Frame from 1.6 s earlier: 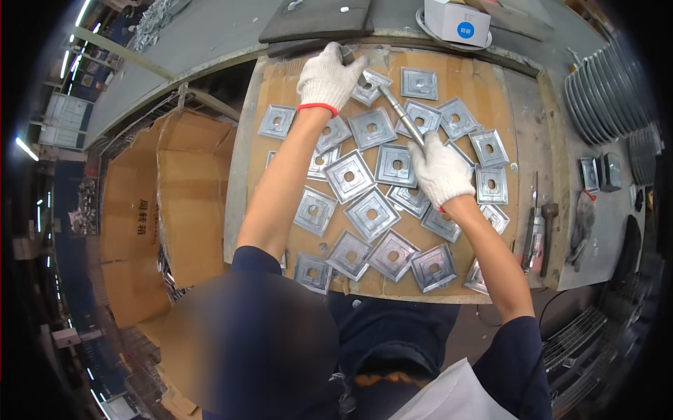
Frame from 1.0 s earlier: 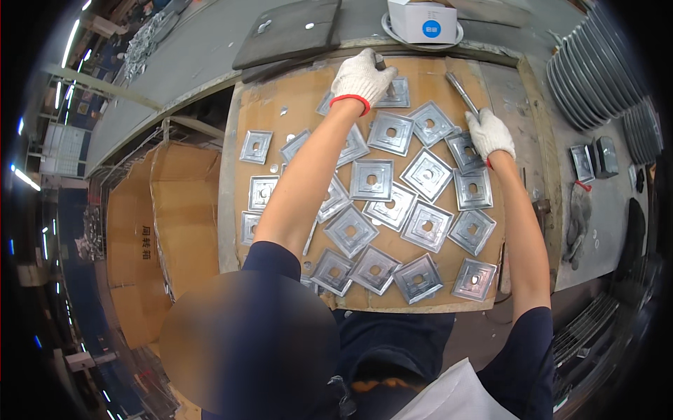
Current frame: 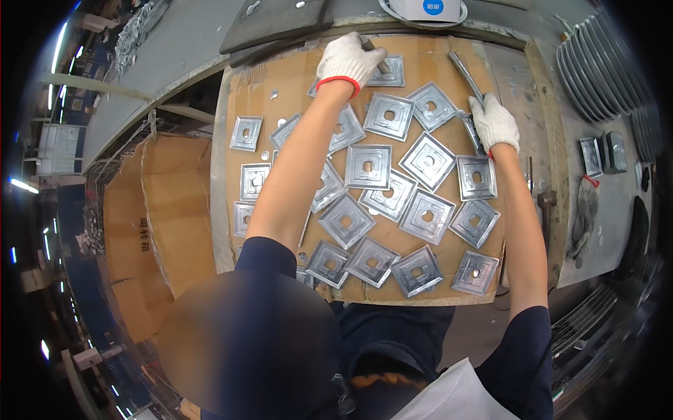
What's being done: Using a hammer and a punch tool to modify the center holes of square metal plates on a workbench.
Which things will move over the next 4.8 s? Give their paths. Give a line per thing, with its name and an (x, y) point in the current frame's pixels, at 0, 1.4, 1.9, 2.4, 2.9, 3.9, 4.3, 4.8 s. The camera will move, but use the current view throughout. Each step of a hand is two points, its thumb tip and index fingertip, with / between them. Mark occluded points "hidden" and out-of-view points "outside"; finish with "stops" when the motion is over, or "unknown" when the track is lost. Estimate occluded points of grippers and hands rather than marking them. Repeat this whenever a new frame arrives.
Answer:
steel hammer rod: (468, 81) (400, 30) (432, 86) (515, 97) (519, 116) stops
steel punch: (373, 52) (380, 46) (373, 26) (447, 81) (502, 111) stops
square metal plate: (474, 273) (474, 273) (474, 273) (474, 273) (474, 273) (418, 257) (370, 253) hidden
square metal plate: (416, 272) (416, 272) (416, 272) (416, 272) (416, 272) (416, 272) (364, 263) hidden
square metal plate: (371, 262) (371, 262) (371, 262) (371, 262) (371, 262) (371, 262) (371, 262) (321, 265)
left hand: (383, 59)/(366, 54) (397, 59)/(375, 55) (391, 39)/(374, 35) (453, 80)/(439, 85) (378, 105)/(355, 80) (266, 245)/(233, 239) (258, 248)/(235, 238) (281, 261)/(242, 241)
right hand: (470, 99)/(484, 107) (411, 54)/(436, 63) (439, 105)/(457, 114) (515, 113)/(528, 122) (497, 198)/(510, 178) (410, 272)/(434, 238) (370, 267)/(378, 230) (334, 276)/(328, 238)

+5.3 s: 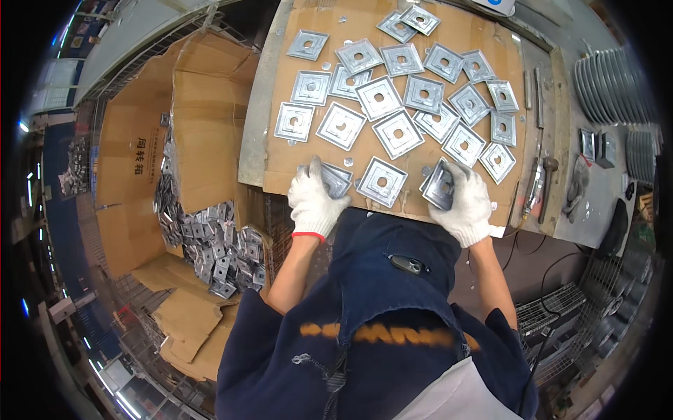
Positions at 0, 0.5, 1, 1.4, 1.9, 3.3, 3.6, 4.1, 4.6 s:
stack of square metal plates: (441, 185) (377, 181) (496, 165) (482, 177) (457, 143) (432, 114) (436, 112) (383, 145) (356, 169)
stack of square metal plates: hidden (302, 118) (321, 124) (345, 129) (404, 131) (392, 134) (388, 146) (383, 145) (356, 169)
left hand: (346, 201)/(314, 158) (313, 139)/(281, 105) (329, 147)/(299, 103) (350, 157)/(323, 105) (396, 155)/(390, 104) (402, 153)/(375, 109) (372, 123)/(360, 110) (379, 130)/(379, 133) (351, 180)/(351, 159)
right hand: (432, 201)/(443, 164) (379, 203)/(382, 166) (492, 182)/(511, 151) (481, 194)/(498, 159) (456, 167)/(471, 128) (437, 140)/(450, 88) (430, 139)/(450, 83) (385, 162)/(416, 118) (359, 182)/(369, 152)

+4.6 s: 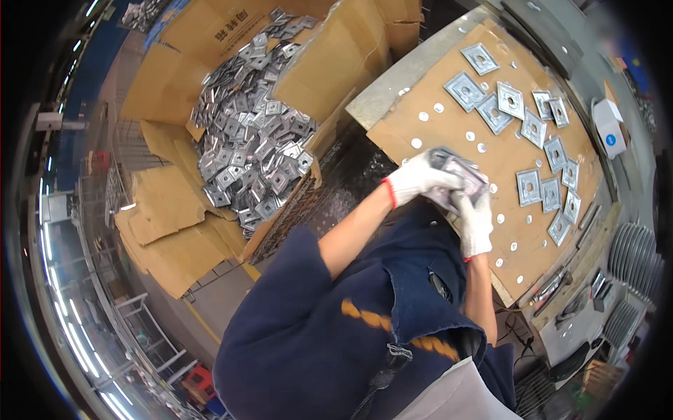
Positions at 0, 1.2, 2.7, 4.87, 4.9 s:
stack of square metal plates: hidden hidden (474, 61) (491, 113) (491, 112)
stack of square metal plates: hidden hidden (548, 149) (523, 175) (521, 173)
left hand: (454, 184)/(459, 168) (287, 92)/(287, 95) (478, 73)/(465, 43) (471, 117)/(501, 92) (471, 117)/(501, 92)
right hand: (452, 190)/(467, 173) (534, 225)/(539, 222) (543, 165)/(558, 143) (517, 195)/(543, 172) (513, 194)/(540, 169)

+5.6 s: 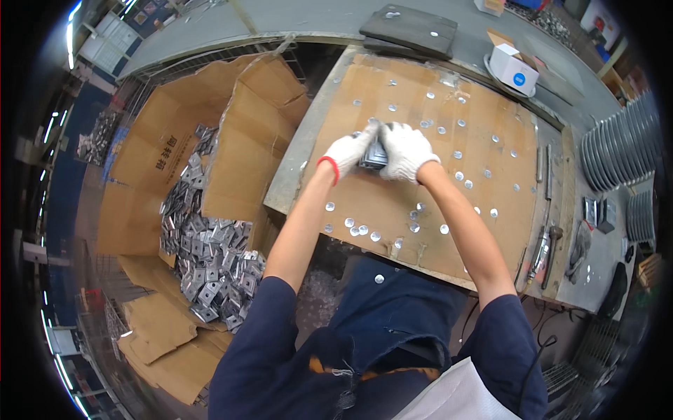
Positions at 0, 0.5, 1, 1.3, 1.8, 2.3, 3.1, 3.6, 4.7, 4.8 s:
dirty gray spare glove: (579, 250) (579, 250) (579, 250) (579, 250) (579, 250) (579, 250) (579, 250) (582, 235) (450, 88) (458, 85)
stack of square metal plates: (374, 151) (378, 156) (231, 287) hidden hidden hidden hidden hidden hidden hidden
stack of square metal plates: (374, 151) (385, 157) (231, 287) hidden hidden hidden hidden hidden hidden hidden
left hand: (369, 124)/(362, 143) (364, 155)/(365, 149) (216, 293)/(222, 273) (248, 229)/(253, 227) (238, 255)/(239, 257) (245, 278)/(246, 284) (595, 190)/(589, 198) (512, 156)/(505, 152) (317, 218)/(296, 197) (320, 218)/(300, 196)
right hand: (385, 174)/(383, 125) (391, 161)/(400, 149) (288, 283)/(275, 257) (347, 264)/(343, 244) (395, 252)/(392, 230) (599, 230)/(605, 219) (587, 214)/(612, 210) (573, 251)/(582, 241) (452, 103)/(455, 98) (455, 98)/(462, 90)

